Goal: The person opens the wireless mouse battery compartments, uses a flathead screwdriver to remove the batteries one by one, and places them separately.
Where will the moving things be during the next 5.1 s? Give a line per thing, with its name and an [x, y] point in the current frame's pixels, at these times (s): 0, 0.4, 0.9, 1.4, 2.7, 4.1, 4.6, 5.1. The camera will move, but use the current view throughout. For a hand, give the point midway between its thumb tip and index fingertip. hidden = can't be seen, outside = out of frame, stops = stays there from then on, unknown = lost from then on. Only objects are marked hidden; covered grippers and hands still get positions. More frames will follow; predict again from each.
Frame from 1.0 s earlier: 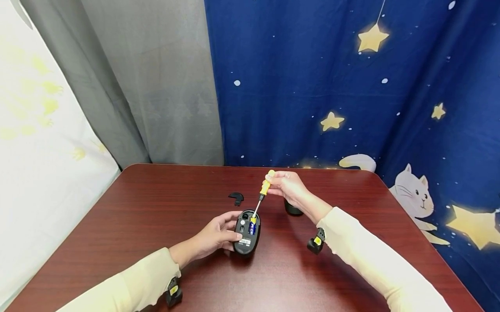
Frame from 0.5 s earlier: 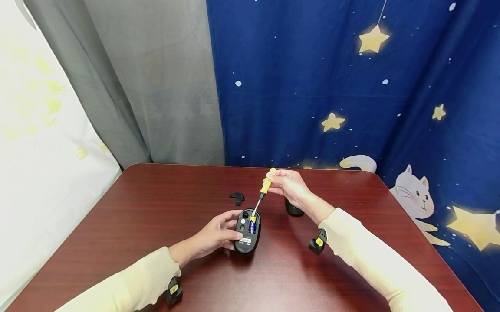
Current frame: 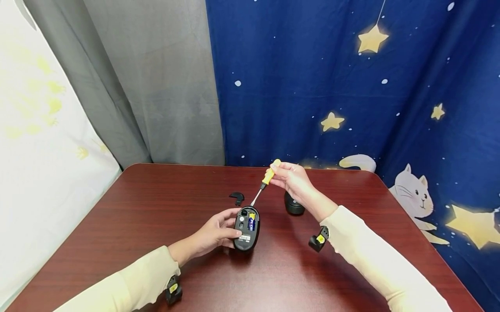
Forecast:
yellow-handled flathead screwdriver: [265, 184] [274, 175] [287, 173] [307, 180] [326, 197] [327, 205] stops
right hand: [267, 167] [276, 159] [289, 156] [308, 160] [326, 182] [324, 195] stops

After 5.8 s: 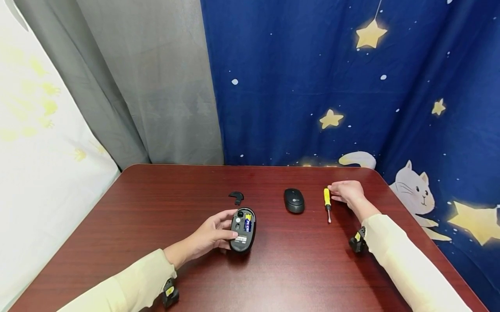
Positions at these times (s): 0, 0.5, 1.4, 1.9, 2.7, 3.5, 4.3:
right hand: [327, 187] [313, 186] [268, 199] [255, 209] [250, 221] stops

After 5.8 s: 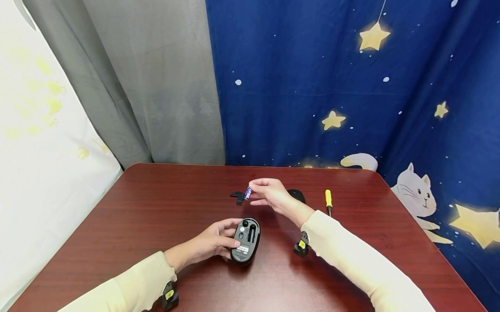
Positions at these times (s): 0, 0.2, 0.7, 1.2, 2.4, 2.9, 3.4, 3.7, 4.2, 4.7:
gray wireless mouse: [245, 241] [244, 242] [242, 245] [236, 250] [218, 244] [203, 216] [197, 194] [199, 190] [202, 196] [200, 200]
blue and yellow battery: [248, 192] [245, 195] [237, 199] [227, 207] [223, 216] stops
left hand: [239, 234] [239, 235] [236, 238] [231, 243] [212, 237] [193, 210] [190, 191] [194, 190] [198, 195] [198, 202]
right hand: [244, 186] [241, 188] [233, 195] [223, 205] [219, 216] stops

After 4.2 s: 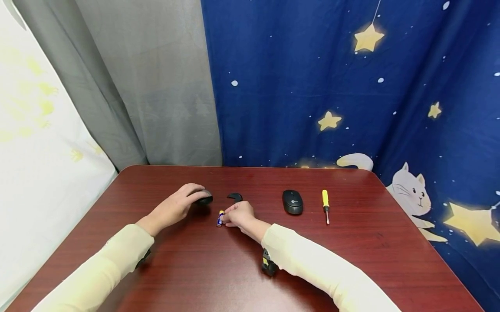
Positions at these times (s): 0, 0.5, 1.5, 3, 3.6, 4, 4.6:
left hand: [195, 197] [195, 204] [196, 206] [188, 206] stops

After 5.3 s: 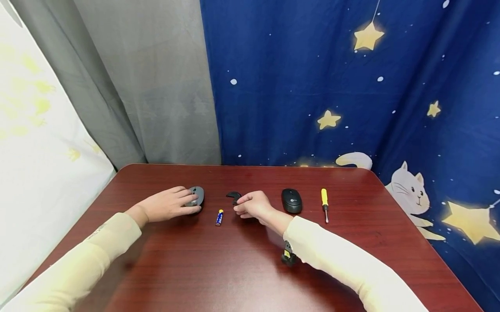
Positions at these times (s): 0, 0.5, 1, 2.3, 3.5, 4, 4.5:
left hand: [187, 207] [216, 202] [251, 205] [282, 206] [282, 206] stops
right hand: [230, 206] [248, 201] [271, 194] [298, 204] stops

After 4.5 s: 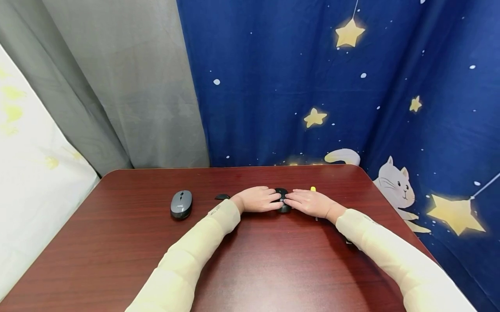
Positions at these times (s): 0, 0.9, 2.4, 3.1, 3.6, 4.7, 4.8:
black wireless mouse: [282, 200] [282, 201] [272, 197] [261, 195] [256, 200] [251, 218] [251, 220]
left hand: [275, 205] [275, 204] [261, 195] [252, 190] [248, 192] [241, 208] [242, 210]
right hand: [287, 204] [286, 203] [275, 197] [267, 192] [264, 191] [256, 207] [256, 208]

